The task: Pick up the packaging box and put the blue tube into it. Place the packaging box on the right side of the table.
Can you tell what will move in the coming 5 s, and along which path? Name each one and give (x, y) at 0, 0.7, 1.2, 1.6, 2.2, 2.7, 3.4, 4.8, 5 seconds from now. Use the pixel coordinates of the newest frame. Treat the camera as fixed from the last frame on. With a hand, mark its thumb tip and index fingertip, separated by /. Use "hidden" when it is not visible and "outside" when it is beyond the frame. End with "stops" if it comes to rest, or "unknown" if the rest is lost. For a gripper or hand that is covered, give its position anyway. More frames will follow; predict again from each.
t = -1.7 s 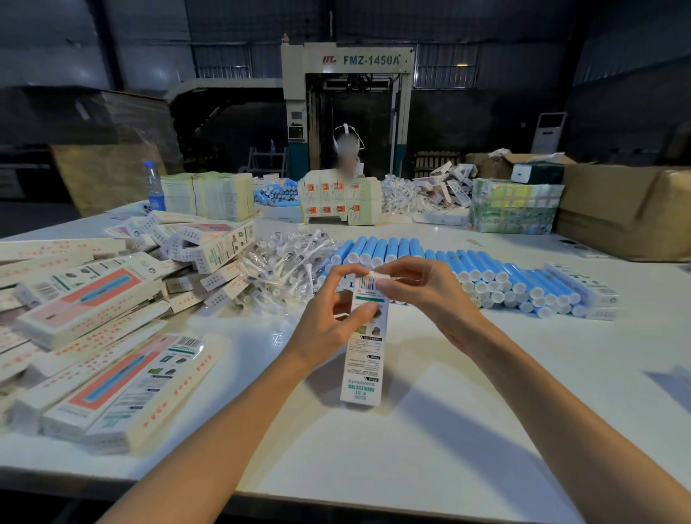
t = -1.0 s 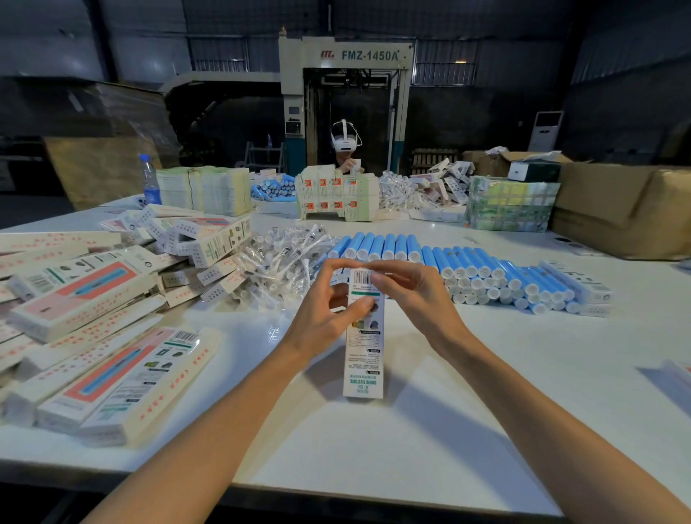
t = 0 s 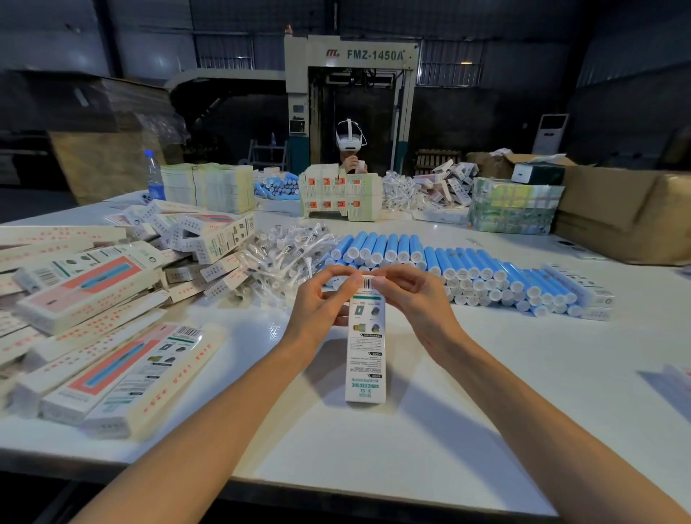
white and pink packaging box: (366, 340) (468, 331) outside outside outside hidden hidden hidden hidden
white and pink packaging box: (153, 378) (153, 378) (153, 378) (153, 378) (153, 378) (153, 378) (200, 341) (338, 292) (337, 290)
blue tube: hidden hidden hidden hidden hidden hidden hidden (419, 256) (427, 207)
left hand: (360, 275)/(359, 273) (384, 318)/(392, 310) (403, 364)/(417, 362) (400, 362)/(412, 359) (407, 368)/(422, 373) (362, 327)/(361, 341) (212, 349)/(183, 317) (336, 273)/(338, 268) (333, 273)/(342, 269)
right hand: (375, 280)/(371, 275) (461, 312)/(453, 308) outside outside (656, 309)/(644, 311) (375, 309)/(368, 312) (370, 311)/(365, 316) (418, 238)/(427, 233) (425, 216)/(421, 224)

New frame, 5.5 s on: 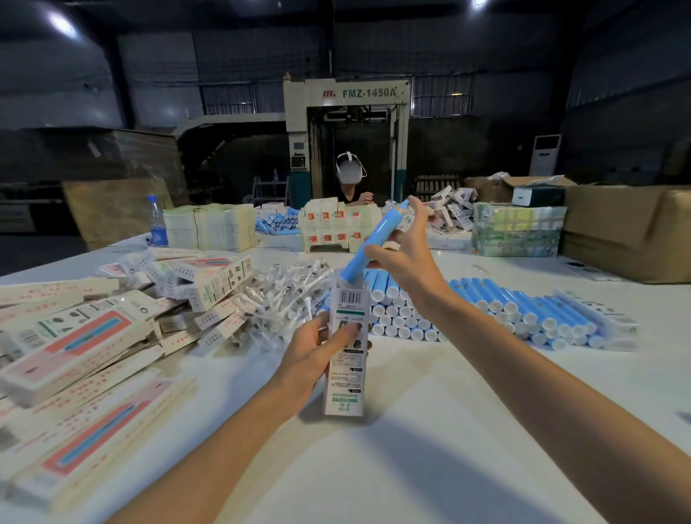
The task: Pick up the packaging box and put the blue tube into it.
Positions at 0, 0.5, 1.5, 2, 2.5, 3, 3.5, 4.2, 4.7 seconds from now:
white and pink packaging box: (348, 350) (335, 347) (302, 331) (350, 361) (350, 359) (354, 362) (382, 355) (387, 383) (383, 382)
white brush head in clear wrapper: hidden hidden (325, 291) (373, 238) hidden hidden hidden hidden hidden
left hand: (357, 326)/(355, 316) (344, 320)/(344, 309) (302, 307)/(304, 300) (361, 334)/(356, 318) (358, 334)/(355, 320) (361, 330)/(342, 285) (388, 327)/(376, 291) (400, 348)/(388, 310) (396, 347)/(383, 304)
right hand: (365, 251)/(402, 196) (354, 283)/(353, 267) (330, 298)/(329, 292) (368, 235)/(377, 226) (377, 279)/(368, 278) (364, 321)/(368, 289) (384, 312)/(386, 297) (408, 299)/(411, 303) (401, 298)/(399, 305)

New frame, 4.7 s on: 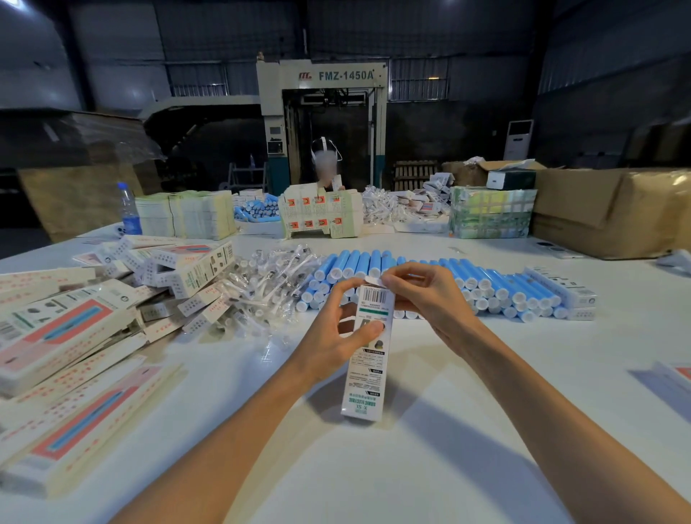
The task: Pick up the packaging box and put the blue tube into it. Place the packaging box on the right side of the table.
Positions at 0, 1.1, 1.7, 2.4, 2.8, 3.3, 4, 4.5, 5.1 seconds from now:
white and pink packaging box: (368, 351) (358, 345) (446, 347) outside outside outside hidden hidden hidden
white and pink packaging box: (89, 426) (89, 426) (89, 426) (89, 426) (89, 426) (89, 426) (117, 417) (218, 404) (346, 305)
left hand: (380, 322)/(366, 283) (368, 314)/(354, 281) (389, 350)/(382, 312) (391, 379)/(411, 371) (391, 379)/(413, 378) (381, 372)/(402, 375) (151, 395)/(112, 391) (208, 403)/(185, 360) (349, 289)/(339, 280)
right hand: (383, 276)/(381, 283) (367, 296)/(361, 279) (425, 320)/(421, 322) outside outside (427, 317)/(423, 323) (366, 341)/(360, 346) (366, 341)/(360, 346) (431, 274)/(423, 269)

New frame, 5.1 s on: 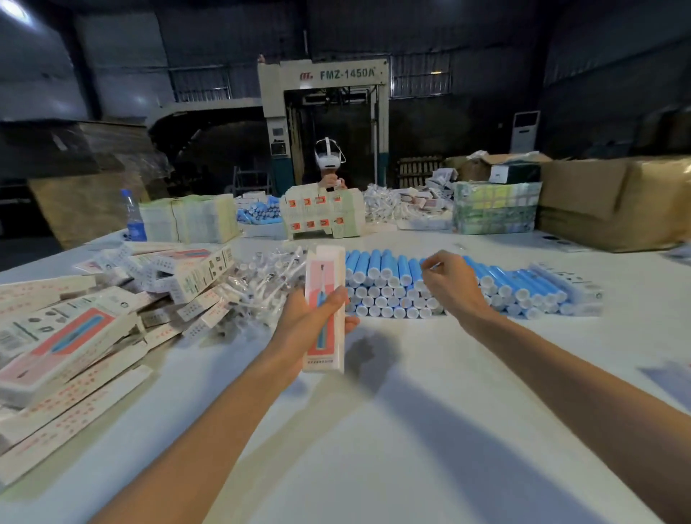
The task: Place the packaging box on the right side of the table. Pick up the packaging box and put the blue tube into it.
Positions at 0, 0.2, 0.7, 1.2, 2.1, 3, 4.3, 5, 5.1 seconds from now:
white and pink packaging box: (324, 311) (325, 316) (324, 317) (331, 320) (309, 330) (290, 321) (337, 331) stops
blue tube: hidden hidden (375, 264) (391, 229) hidden hidden hidden hidden hidden
left hand: (345, 291)/(335, 282) (345, 295)/(328, 293) (339, 304)/(322, 295) (349, 309)/(331, 291) (320, 308)/(312, 307) (299, 301)/(284, 296) (351, 310)/(319, 271) (351, 314)/(329, 274) (353, 315)/(330, 275)
right hand: (429, 273)/(421, 268) (457, 254)/(459, 249) (384, 259)/(386, 262) (394, 240)/(408, 199) (333, 257)/(330, 252) (337, 286)/(332, 285) (342, 295)/(349, 264) (340, 298)/(340, 285) (340, 296)/(340, 284)

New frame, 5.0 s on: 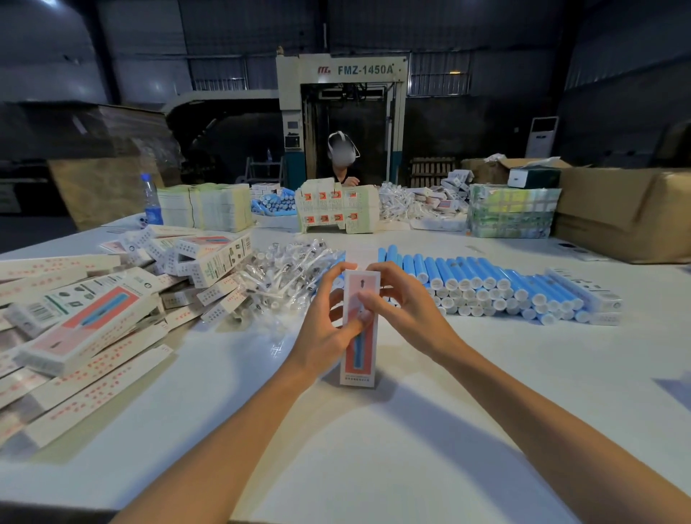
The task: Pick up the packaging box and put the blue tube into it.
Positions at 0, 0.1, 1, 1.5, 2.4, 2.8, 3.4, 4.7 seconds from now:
white and pink packaging box: (360, 326) (360, 327) (363, 334) (361, 334) (361, 334) (360, 335) (387, 332) outside
left hand: (372, 308)/(351, 267) (373, 308)/(352, 267) (381, 310)/(359, 267) (379, 307)/(359, 268) (377, 308)/(357, 269) (373, 310)/(353, 273) (376, 318)/(356, 283) (389, 369)/(404, 374)
right hand: (362, 291)/(362, 278) (362, 289)/(362, 278) (373, 258)/(370, 261) (371, 271)/(369, 269) (372, 284)/(367, 269) (368, 281)/(363, 270) (386, 313)/(371, 320) outside

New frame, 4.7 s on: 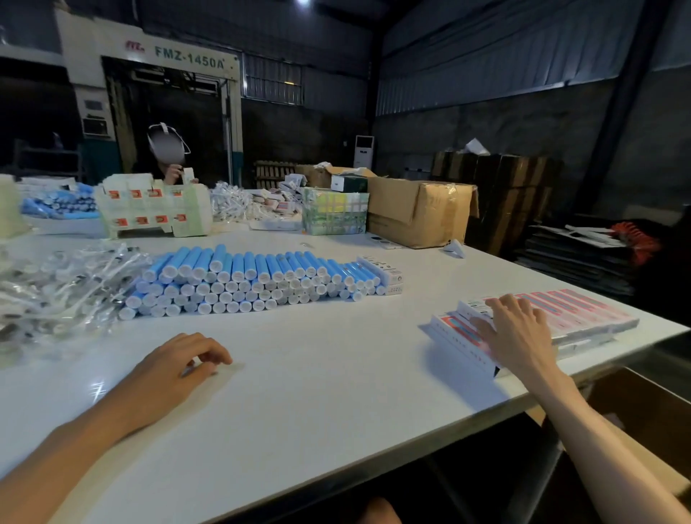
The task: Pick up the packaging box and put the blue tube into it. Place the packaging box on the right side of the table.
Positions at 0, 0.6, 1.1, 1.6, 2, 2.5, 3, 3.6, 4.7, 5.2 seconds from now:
white and pink packaging box: outside outside outside outside (122, 289) (163, 329) (154, 328) (182, 325) (100, 316) (88, 308)
blue tube: hidden hidden hidden hidden hidden (205, 263) (216, 264) (232, 222) hidden hidden
left hand: (214, 367)/(228, 367) (183, 359)/(200, 361) outside outside (127, 256)/(140, 265) (163, 297)/(182, 306) (148, 295)/(175, 301) (196, 304)/(192, 296) (95, 293)/(94, 284) (97, 290)/(93, 276)
right hand: (475, 318)/(488, 305) (206, 321)/(197, 322) (189, 335)/(173, 336) (182, 338)/(169, 340) (209, 298)/(197, 293) (203, 250)/(211, 250) (222, 246)/(222, 245) (220, 216)/(265, 186) (145, 306)/(129, 307) unknown

